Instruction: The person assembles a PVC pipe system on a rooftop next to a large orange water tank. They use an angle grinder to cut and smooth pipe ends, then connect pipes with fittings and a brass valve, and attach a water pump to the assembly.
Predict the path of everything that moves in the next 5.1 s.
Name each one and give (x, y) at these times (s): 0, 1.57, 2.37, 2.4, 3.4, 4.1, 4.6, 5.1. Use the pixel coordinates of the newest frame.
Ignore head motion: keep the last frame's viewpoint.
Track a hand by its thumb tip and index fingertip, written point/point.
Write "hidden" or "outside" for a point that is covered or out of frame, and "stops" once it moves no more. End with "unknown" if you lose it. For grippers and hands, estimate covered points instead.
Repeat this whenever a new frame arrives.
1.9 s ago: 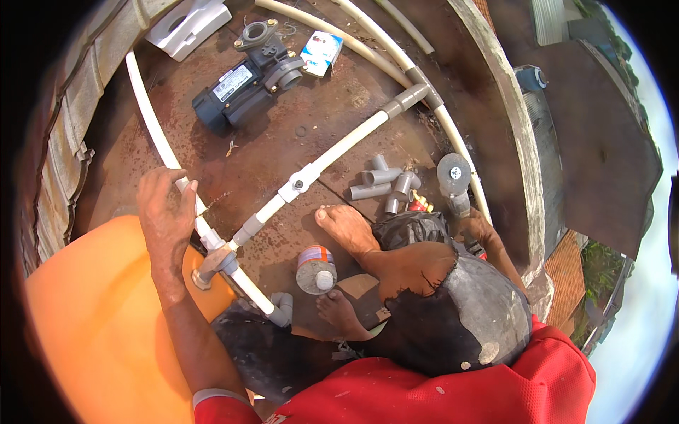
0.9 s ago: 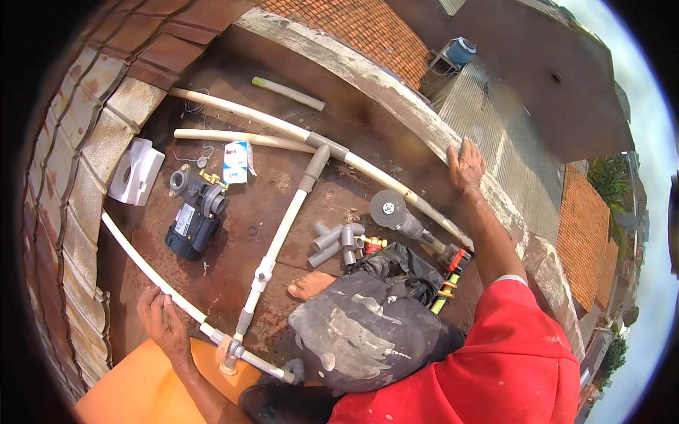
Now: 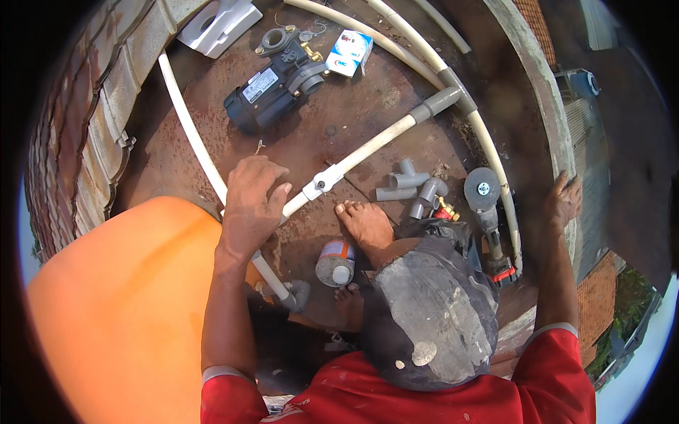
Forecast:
bunch of grey PVC fittings: (412, 187) (430, 187) (402, 200) (404, 198) (360, 198) (363, 200) (363, 216) (360, 222)
left hand: (284, 187)/(283, 173) (410, 197)/(438, 174) (398, 217)/(420, 181) (399, 213)/(423, 181) (360, 226)/(371, 191) (379, 220)/(364, 181) (371, 248)/(370, 224) (273, 320)/(258, 305)
right hand: (563, 171)/(578, 175) (562, 165)/(578, 171) (556, 159)/(572, 169) (556, 157)/(572, 167) (554, 153)/(572, 164) (553, 154)/(570, 165) (554, 151)/(571, 162) (555, 156)/(570, 166)

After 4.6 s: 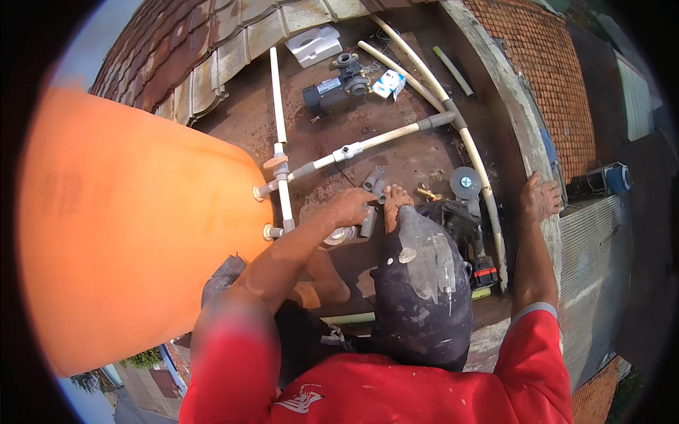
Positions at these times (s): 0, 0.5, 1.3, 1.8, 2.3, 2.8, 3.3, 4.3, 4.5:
long white PVC pipe: (277, 94) (277, 94) (277, 94) (277, 94) (277, 94) (277, 94) (266, 98) (331, 68) (335, 66)
left hand: (369, 214)/(374, 198) (280, 193)/(275, 183) (267, 204)/(266, 190) (268, 195)/(267, 182) (259, 178)/(255, 159) (259, 166)/(257, 157) (287, 119)/(282, 123) (348, 80)/(346, 83) (349, 80)/(347, 81)
right hand: (538, 173)/(557, 185) (538, 175)/(556, 188) (460, 212)/(480, 196) (449, 269)/(450, 270) (455, 277)/(454, 274) (470, 176)/(480, 145) (390, 258)/(387, 231) (404, 222)/(388, 197) (404, 221)/(385, 195)

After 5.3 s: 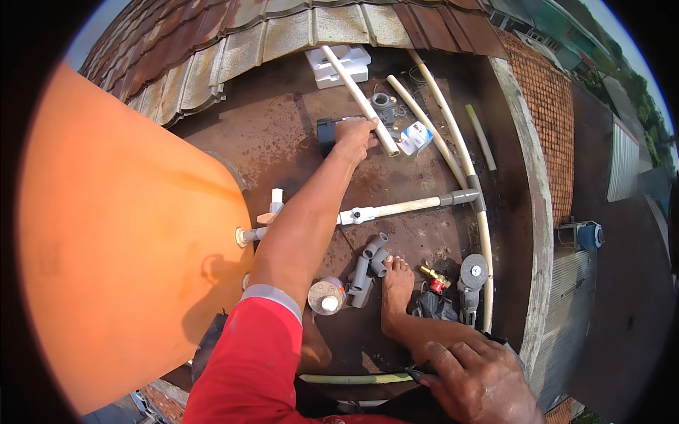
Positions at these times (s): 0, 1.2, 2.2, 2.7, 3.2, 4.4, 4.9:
long white PVC pipe: (362, 100) (355, 92) (346, 97) (343, 96) (352, 97) (362, 89) (363, 90)
dark water pump: (361, 128) (357, 130) (357, 135) (352, 133) (290, 159) (280, 152) (280, 152)
left hand: (377, 122)/(374, 122) (341, 156)/(353, 120) (344, 122)/(336, 127) (335, 132)/(336, 137) (263, 156)/(271, 155) (359, 83)/(370, 95) (361, 87)/(371, 101)
right hand: (442, 369)/(427, 339) (373, 130)/(389, 135) (357, 142)/(371, 150) (351, 144)/(367, 150) (368, 148)/(381, 151) (380, 136)/(385, 148) (381, 143)/(388, 152)

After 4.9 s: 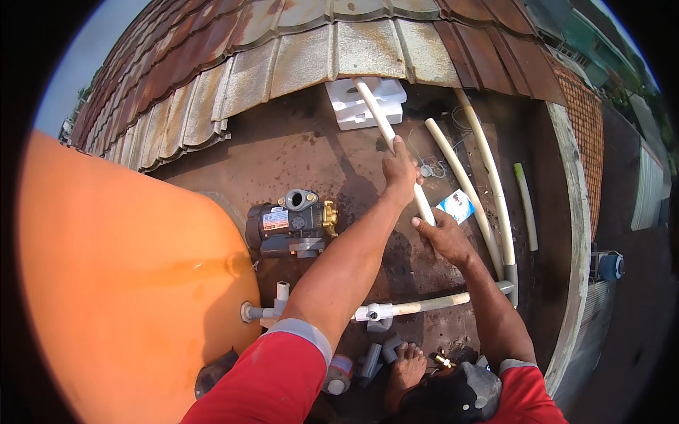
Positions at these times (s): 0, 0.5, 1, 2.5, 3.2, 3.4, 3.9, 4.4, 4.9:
long white PVC pipe: (396, 146) (404, 176) (414, 176) (372, 181) (349, 194) (346, 196) (346, 198) (392, 185) (375, 180)
left hand: (394, 137)/(405, 156) (422, 192)/(424, 201) (429, 194)/(426, 205) (381, 196)/(373, 210) (348, 227)/(344, 238) (341, 231)/(336, 244) (349, 239)/(343, 251) (411, 233)/(401, 236) (387, 232)/(386, 240)
right hand: (413, 220)/(421, 228) (410, 226)/(418, 229) (440, 234)/(437, 238) (485, 259)/(485, 236) (442, 346)/(451, 332) (432, 348)/(440, 335) (431, 360)/(437, 347) (437, 360)/(441, 346) (439, 366)/(442, 351)

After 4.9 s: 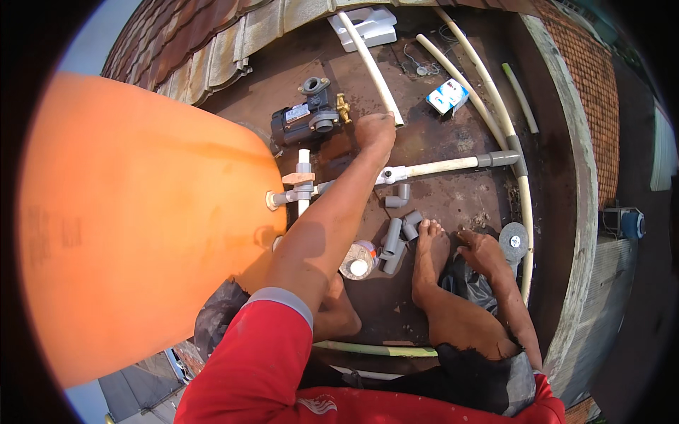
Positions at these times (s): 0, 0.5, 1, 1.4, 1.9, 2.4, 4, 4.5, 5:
long white PVC pipe: (372, 67) (353, 75) (342, 80) (335, 82) stops
left hand: (391, 113)/(392, 122) (363, 130)/(367, 130) (347, 133)/(343, 132) (307, 265)/(318, 229) (344, 262)/(337, 246) (329, 107)/(322, 115) (333, 102)/(317, 82) (338, 88)/(319, 84) (328, 77)/(309, 87)
right hand: (461, 249)/(462, 235) (461, 249)/(462, 234) (466, 257)/(474, 231) (473, 322)/(484, 300) (485, 356)/(496, 339) (449, 283)/(462, 269) (465, 215)/(463, 190) (346, 125)/(360, 126) (344, 121)/(349, 122)

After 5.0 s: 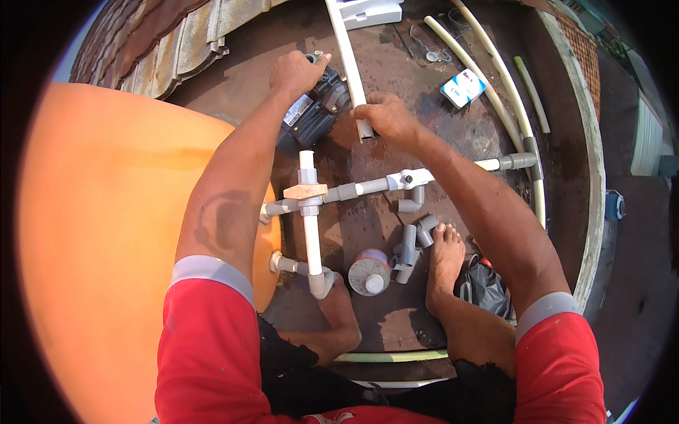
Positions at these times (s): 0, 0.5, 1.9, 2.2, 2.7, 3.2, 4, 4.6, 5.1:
long white PVC pipe: (349, 61) (346, 58) (343, 51) (343, 51) (338, 63) (334, 65) (345, 62) stops
dark water pump: (313, 106) (333, 110) (352, 94) (388, 80) (426, 71) stops
left hand: (330, 56)/(304, 68) (326, 48)/(317, 73) (348, 93)/(343, 106) (341, 91)/(335, 102) (343, 103)/(337, 113) (325, 91)/(330, 103) (318, 63)/(313, 61) (427, 121)/(420, 124) (419, 133)/(412, 138)
right hand: (355, 112)/(358, 112) (345, 110)/(347, 114) (345, 88)/(351, 67) (385, 71)/(381, 50) (427, 62)/(413, 39) (483, 36)/(482, 21) (510, 149)/(515, 147) (510, 172)/(517, 171) (484, 236)/(488, 232)

